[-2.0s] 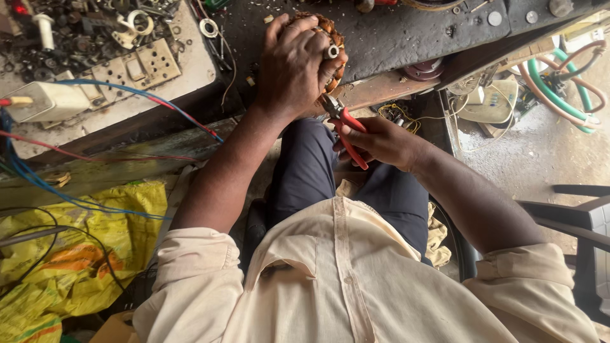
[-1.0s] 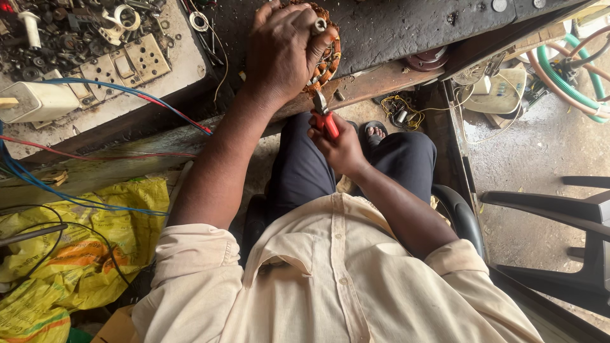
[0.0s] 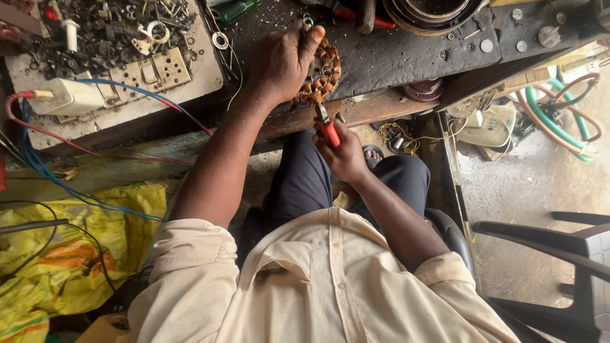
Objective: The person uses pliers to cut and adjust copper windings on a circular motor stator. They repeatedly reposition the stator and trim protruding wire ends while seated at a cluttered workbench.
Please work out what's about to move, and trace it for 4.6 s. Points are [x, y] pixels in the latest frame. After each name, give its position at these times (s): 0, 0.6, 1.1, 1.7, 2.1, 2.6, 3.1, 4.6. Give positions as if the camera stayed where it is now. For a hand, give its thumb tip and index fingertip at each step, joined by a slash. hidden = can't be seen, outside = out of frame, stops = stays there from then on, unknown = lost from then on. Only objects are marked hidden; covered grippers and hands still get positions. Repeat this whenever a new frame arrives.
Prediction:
red-handled cutting pliers: [326, 126] [324, 126] [325, 123] [331, 149] [327, 136] [328, 132] [328, 138] [341, 141]
left hand: [317, 31]/[311, 47] [318, 31]/[309, 51] [317, 29]/[308, 46] [324, 49]/[313, 59] [323, 51]/[314, 58] [323, 51]/[315, 55] [320, 51]/[310, 57] [346, 74]/[325, 60]
right hand: [315, 139]/[318, 124] [312, 138]/[314, 123] [314, 132]/[315, 117] [328, 165]/[324, 159] [324, 153]/[320, 152] [328, 151]/[324, 150] [334, 147]/[316, 149] [345, 163]/[343, 144]

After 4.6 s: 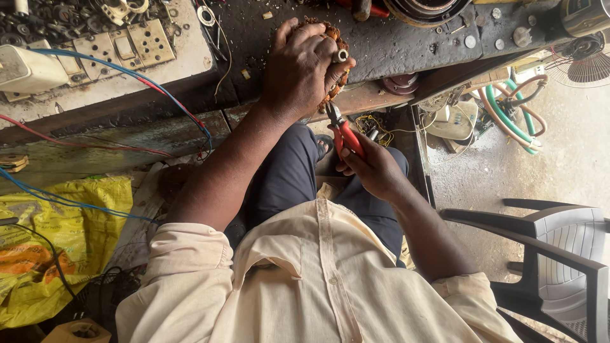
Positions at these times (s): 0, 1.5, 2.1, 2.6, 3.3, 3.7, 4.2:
copper-wound motor stator with shaft: [313, 65] [318, 61] [322, 59] stops
left hand: [353, 60]/[330, 45] [351, 64]/[334, 50] [352, 53]/[338, 34] [348, 49]/[335, 26] [347, 36]/[332, 34] [340, 35]/[328, 35] [340, 32]/[331, 31]
right hand: [344, 152]/[341, 133] [335, 150]/[330, 153] [331, 150]/[322, 135] [329, 148]/[322, 135] [325, 144]/[320, 130] [323, 142]/[318, 128] [335, 139]/[323, 126]

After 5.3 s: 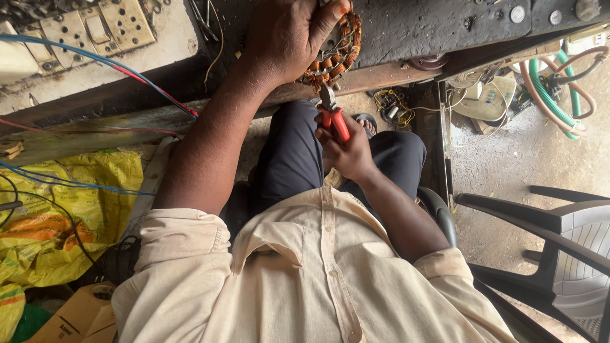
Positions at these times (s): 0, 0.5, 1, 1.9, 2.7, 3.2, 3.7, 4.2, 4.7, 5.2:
copper-wound motor stator with shaft: [320, 43] [310, 47] [312, 54] [317, 47] [314, 49] [309, 46] [307, 47] [306, 40] [303, 40] [308, 44]
red-handled cutting pliers: [332, 113] [326, 110] [326, 122] [339, 125] [325, 118] [328, 119] [340, 99] [340, 93] [353, 81] [346, 125]
left hand: [341, 9]/[338, 5] [329, 1]/[319, 5] [332, 12]/[316, 15] [361, 57]/[336, 36] [334, 15]/[327, 5] [332, 10]/[321, 4] [318, 30]/[312, 7] [323, 49]/[312, 13] [314, 40]/[310, 14] [314, 40]/[310, 18]
right hand: [318, 134]/[318, 123] [320, 114]/[321, 102] [318, 139]/[315, 133] [336, 143]/[333, 143] [311, 131]/[314, 116] [322, 143]/[320, 121] [334, 100]/[349, 77] [333, 92]/[337, 66] [339, 77]/[344, 61] [331, 126]/[337, 108]

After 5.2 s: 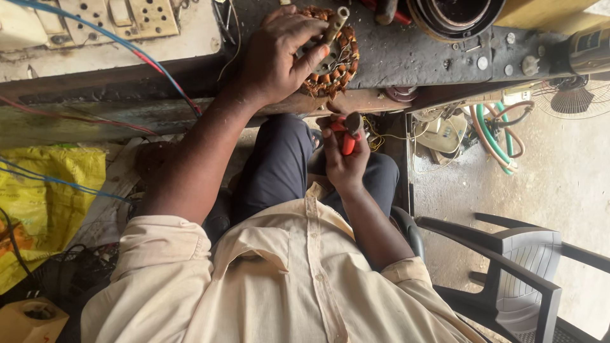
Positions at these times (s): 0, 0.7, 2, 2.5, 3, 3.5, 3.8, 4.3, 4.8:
copper-wound motor stator with shaft: [320, 54] [319, 54] [332, 45] [328, 52] [332, 57] [333, 56] [333, 58] [333, 52] [332, 47]
red-handled cutting pliers: [345, 133] [338, 140] [358, 15] [353, 21] [358, 20] [360, 25] stops
left hand: [327, 51]/[325, 32] [326, 49]/[325, 30] [330, 43]/[327, 21] [322, 41]/[321, 18] [323, 32]/[312, 11] [320, 27]/[312, 14] [323, 29]/[314, 14] [325, 29]/[315, 15] [324, 27]/[316, 20]
right hand: [329, 134]/[336, 117] [319, 135]/[327, 116] [369, 31]/[400, 15] [383, 36]/[396, 24] [392, 38]/[398, 31] [384, 48]/[395, 34] [358, 95]/[381, 62] [325, 99]/[342, 80] [329, 86]/[341, 80]

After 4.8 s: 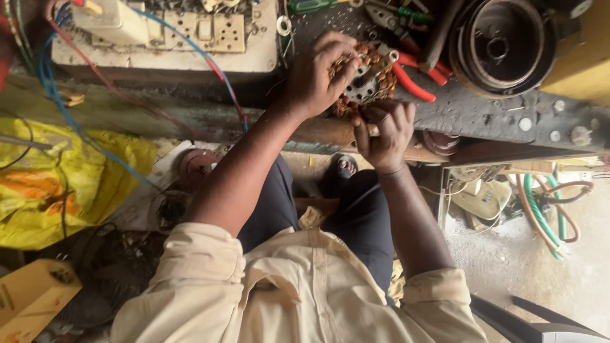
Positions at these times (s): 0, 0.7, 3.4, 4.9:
copper-wound motor stator with shaft: [361, 80] [356, 81] [335, 53] [354, 70]
right hand: [354, 114]/[366, 111] [348, 133]/[368, 108] [328, 97]/[344, 65] [341, 110]/[359, 84]

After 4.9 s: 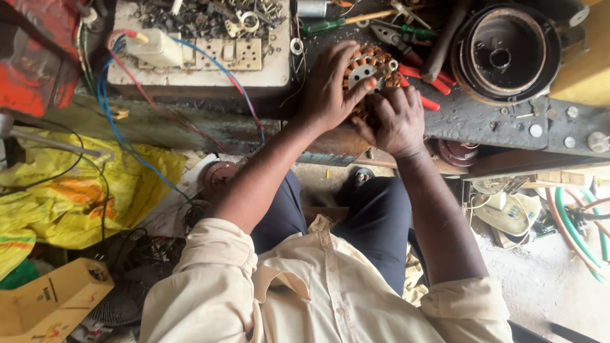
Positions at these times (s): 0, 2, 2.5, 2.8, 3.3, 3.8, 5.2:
right hand: [355, 118]/[372, 94] [355, 113]/[373, 89] [355, 112]/[375, 85] [357, 114]/[375, 87] [358, 123]/[376, 99] [366, 121]/[376, 107] [410, 112]/[427, 96]

